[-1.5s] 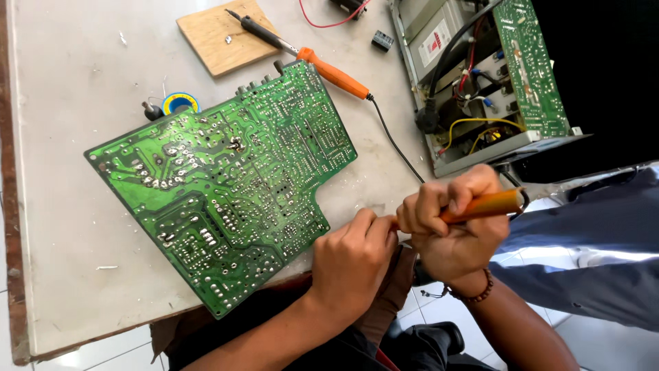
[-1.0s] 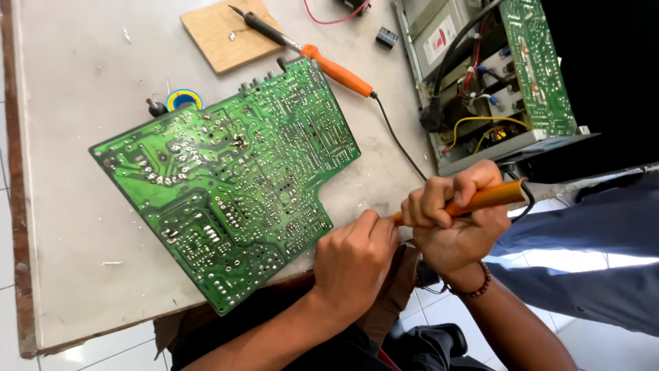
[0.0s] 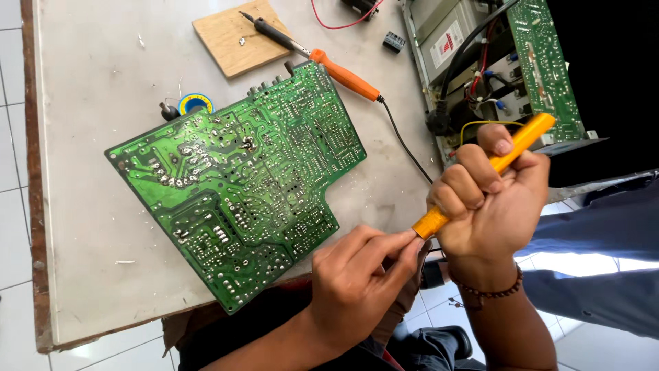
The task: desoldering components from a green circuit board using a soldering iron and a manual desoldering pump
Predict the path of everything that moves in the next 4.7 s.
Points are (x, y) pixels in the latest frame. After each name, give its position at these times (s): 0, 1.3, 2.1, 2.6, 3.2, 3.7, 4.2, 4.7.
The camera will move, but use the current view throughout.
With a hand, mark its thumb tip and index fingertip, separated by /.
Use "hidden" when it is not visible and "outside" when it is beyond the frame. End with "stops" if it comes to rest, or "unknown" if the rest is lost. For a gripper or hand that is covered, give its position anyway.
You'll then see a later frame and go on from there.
orange desoldering pump barrel: (492, 168) (389, 210) (398, 184) (430, 129) (404, 116) (428, 167) outside outside
black pump nozzle with white tip: (169, 111) (169, 111) (169, 111) (169, 111) (130, 94) (247, 242) (269, 274) (268, 270)
left hand: (419, 239)/(412, 233) (383, 249)/(379, 224) (344, 252)/(326, 192) (162, 127)/(175, 78) (111, 122)/(103, 73) (235, 273)/(246, 221) (250, 310)/(267, 257) (253, 305)/(268, 255)
right hand: (511, 151)/(503, 156) (413, 123)/(424, 159) (443, 134)/(437, 125) (458, 122)/(468, 90) (495, 75)/(428, 117) (514, 110)/(452, 173) unknown

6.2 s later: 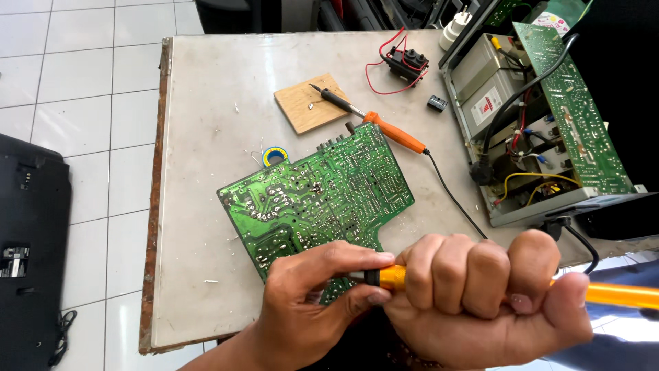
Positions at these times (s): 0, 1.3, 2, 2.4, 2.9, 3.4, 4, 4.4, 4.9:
orange desoldering pump barrel: (513, 289) (331, 276) (338, 284) (338, 281) (319, 264) (335, 252) (468, 241) (478, 239) (495, 278)
black pump nozzle with white tip: (371, 276) (258, 254) (256, 250) (254, 252) (262, 242) (261, 299) (381, 303) (373, 287) (363, 266)
left hand: (380, 296)/(384, 261) (250, 262)/(280, 243) (244, 252)/(279, 254) (244, 260)/(271, 263) (252, 246)/(279, 239) (280, 314)/(277, 277) (399, 317)/(381, 280) (421, 306)/(417, 288) (396, 284)/(394, 260)
right hand: (576, 283)/(517, 298) (345, 287)/(345, 255) (347, 305)/(338, 261) (355, 285)/(347, 255) (332, 282)/(331, 253) (417, 198)/(361, 227) (586, 202)/(473, 268) (565, 204)/(464, 261) (593, 295)/(519, 290)

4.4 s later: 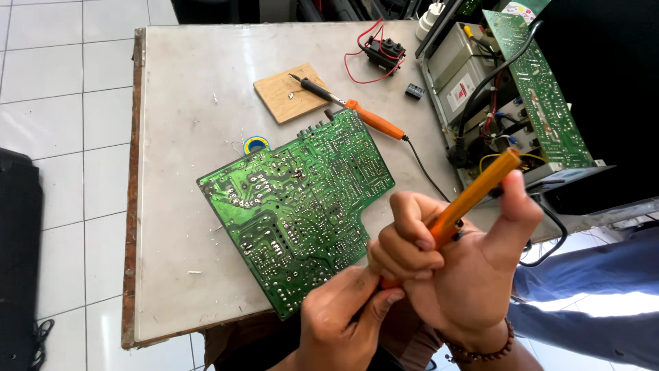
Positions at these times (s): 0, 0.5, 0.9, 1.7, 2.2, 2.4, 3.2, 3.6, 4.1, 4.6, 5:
orange desoldering pump barrel: (447, 223) (462, 259) (488, 291) (422, 349) (389, 311) (374, 295) (331, 246) (277, 264) (199, 291) (237, 257) (237, 254)
black pump nozzle with white tip: (350, 276) (338, 255) (369, 290) hidden hidden hidden (267, 267) (297, 343) (224, 259) (170, 196) (174, 205)
left hand: (396, 292)/(393, 275) (370, 271)/(368, 248) (381, 330)/(388, 284) (386, 298)/(366, 318) (400, 304)/(384, 325) (407, 297)/(392, 317) (266, 289)/(189, 224) (306, 370)/(325, 317) (97, 207)/(147, 183) (170, 207)/(216, 210) (175, 217)/(224, 224)
right hand: (522, 183)/(433, 244) (549, 268)/(484, 268) (606, 325)/(476, 312) (379, 339)/(395, 360) (443, 277)/(412, 297) (452, 273)/(433, 292) (383, 225)/(360, 218) (329, 232)/(303, 220) (269, 343)/(253, 290) (280, 300)/(272, 278) (284, 301)/(274, 277)

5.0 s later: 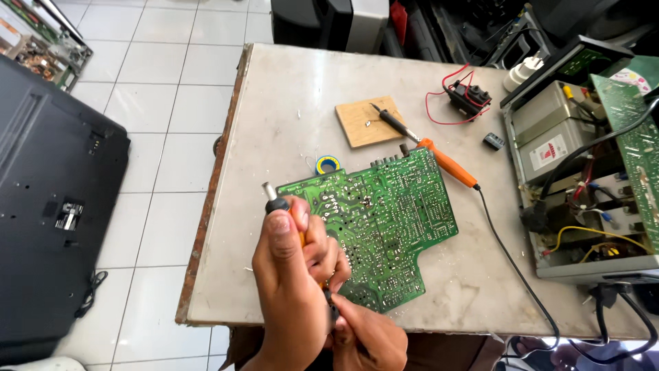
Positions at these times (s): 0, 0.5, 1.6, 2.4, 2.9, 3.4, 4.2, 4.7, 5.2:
orange desoldering pump barrel: (311, 263) (309, 258) (354, 320) (389, 361) (359, 283) (378, 340) (411, 276) (444, 283) (403, 339)
black pump nozzle with white tip: (276, 205) (269, 201) (317, 284) (345, 335) (309, 256) (325, 303) (244, 212) (298, 256) (326, 279)
left hand: (276, 217)/(311, 233) (273, 210)/(305, 227) (309, 291)/(341, 285) (339, 356)/(381, 323) (322, 263)/(336, 250) (322, 318)/(344, 266) (240, 212)/(241, 205) (283, 248)/(310, 237) (317, 285)/(330, 269)
right hand: (340, 320)/(331, 293) (337, 308)/(334, 289) (367, 321)/(340, 347) (399, 339)/(373, 338) (357, 292)/(372, 268) (378, 310)/(367, 368) (401, 274)/(426, 270) (380, 297)/(388, 288) (347, 295)/(346, 285)

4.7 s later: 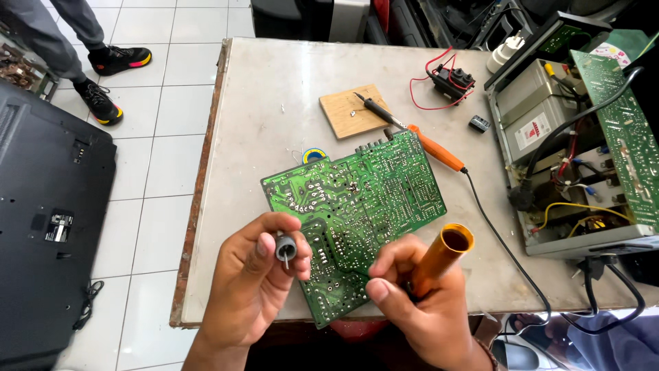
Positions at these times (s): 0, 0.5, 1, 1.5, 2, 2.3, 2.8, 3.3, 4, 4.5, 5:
orange desoldering pump barrel: (432, 264) (392, 320) (413, 312) (418, 325) (413, 336) (415, 351) (404, 344) (382, 280) (493, 263) (483, 270) (454, 358)
black pump nozzle with white tip: (285, 247) (314, 267) (323, 273) (322, 262) (320, 263) (302, 327) (266, 276) (237, 234) (346, 271) (347, 243) (376, 215)
left hand: (269, 240)/(297, 227) (303, 273)/(318, 258) (311, 279)/(330, 265) (310, 281)/(319, 238) (312, 276)/(312, 249) (288, 335)/(283, 309) outside (224, 244)/(238, 220) (342, 281)/(329, 274) (336, 252)/(338, 246) (363, 204)/(357, 235)
right hand: (371, 282)/(378, 272) (335, 282)/(333, 271) (349, 276)/(343, 273) (341, 269)/(343, 260) (328, 283)/(334, 275) (365, 316)/(356, 316) (367, 290)/(356, 294) (412, 292)/(424, 264) (584, 221)/(516, 272) (566, 261)/(481, 250) (442, 335)/(426, 351)

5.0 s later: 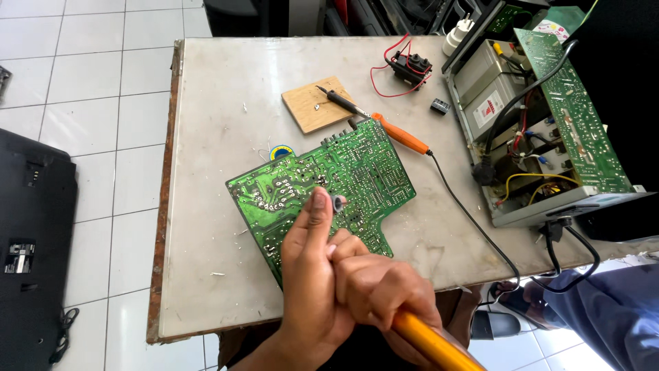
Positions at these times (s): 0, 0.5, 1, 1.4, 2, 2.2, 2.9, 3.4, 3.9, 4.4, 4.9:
orange desoldering pump barrel: (414, 330) (465, 219) (437, 226) (431, 233) (409, 261) (401, 247) (446, 239) (423, 224) (414, 230) (404, 235) (418, 234)
black pump nozzle with white tip: (336, 203) (357, 212) (419, 283) (422, 274) (412, 294) (381, 313) (346, 266) (392, 283) (408, 270) stops
left hand: (321, 194)/(319, 225) (343, 216)/(347, 208) (424, 305)/(407, 282) (431, 291)/(417, 279) (420, 318)/(402, 298) (386, 337)/(361, 318) (346, 279)/(330, 268) (403, 301)/(391, 265) (417, 284)/(411, 251) (409, 281)/(404, 252) (410, 273)/(405, 253)
right hand: (392, 308)/(386, 327) (521, 209)/(471, 226) (442, 180)/(451, 195) (419, 187)/(443, 206) (387, 207)/(401, 217) (431, 186)/(429, 206) (470, 210)/(462, 210) (435, 195)/(439, 182) (424, 199)/(422, 191) (406, 205)/(417, 198) (433, 204)/(435, 192)

